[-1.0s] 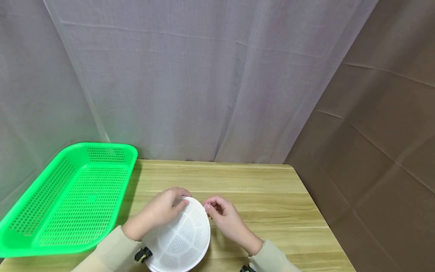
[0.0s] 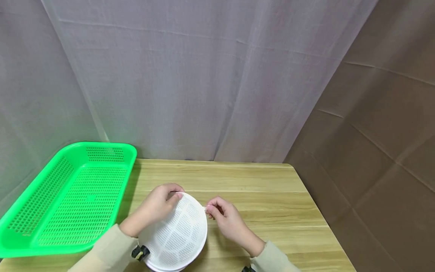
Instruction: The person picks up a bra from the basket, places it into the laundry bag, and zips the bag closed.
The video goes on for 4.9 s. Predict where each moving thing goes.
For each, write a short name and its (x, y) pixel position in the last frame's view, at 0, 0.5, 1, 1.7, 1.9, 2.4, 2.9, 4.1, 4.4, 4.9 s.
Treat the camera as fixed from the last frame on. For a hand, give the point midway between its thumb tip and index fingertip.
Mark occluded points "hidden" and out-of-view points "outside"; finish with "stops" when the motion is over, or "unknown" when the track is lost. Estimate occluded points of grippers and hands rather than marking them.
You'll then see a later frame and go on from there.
white mesh laundry bag: (174, 232) (174, 226) (175, 226) (181, 235) (180, 235) (176, 231) (177, 229) (178, 228) (183, 226) (190, 220)
left hand: (190, 194) (182, 188) (184, 188) (199, 198) (198, 198) (192, 193) (192, 191) (191, 191) (191, 188) (188, 184)
right hand: (214, 208) (218, 209) (214, 206) (213, 204) (213, 204) (215, 205) (215, 204) (215, 202) (219, 199) (225, 195)

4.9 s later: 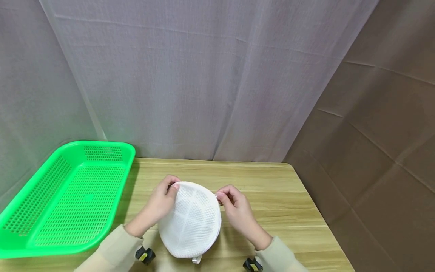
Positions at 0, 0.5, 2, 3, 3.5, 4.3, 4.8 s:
white mesh laundry bag: (190, 220) (188, 219) (183, 234) (179, 231) (180, 226) (186, 224) (185, 227)
left hand: (187, 184) (184, 184) (202, 198) (191, 192) (183, 188) (186, 186) (200, 188)
right hand: (224, 195) (224, 196) (216, 202) (217, 205) (220, 206) (225, 199) (221, 197)

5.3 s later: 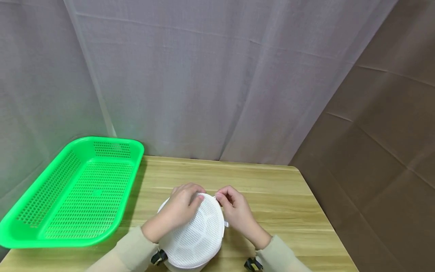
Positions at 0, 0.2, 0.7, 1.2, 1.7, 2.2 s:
left hand: (211, 194) (209, 194) (206, 192) (200, 190) (193, 190) (191, 189)

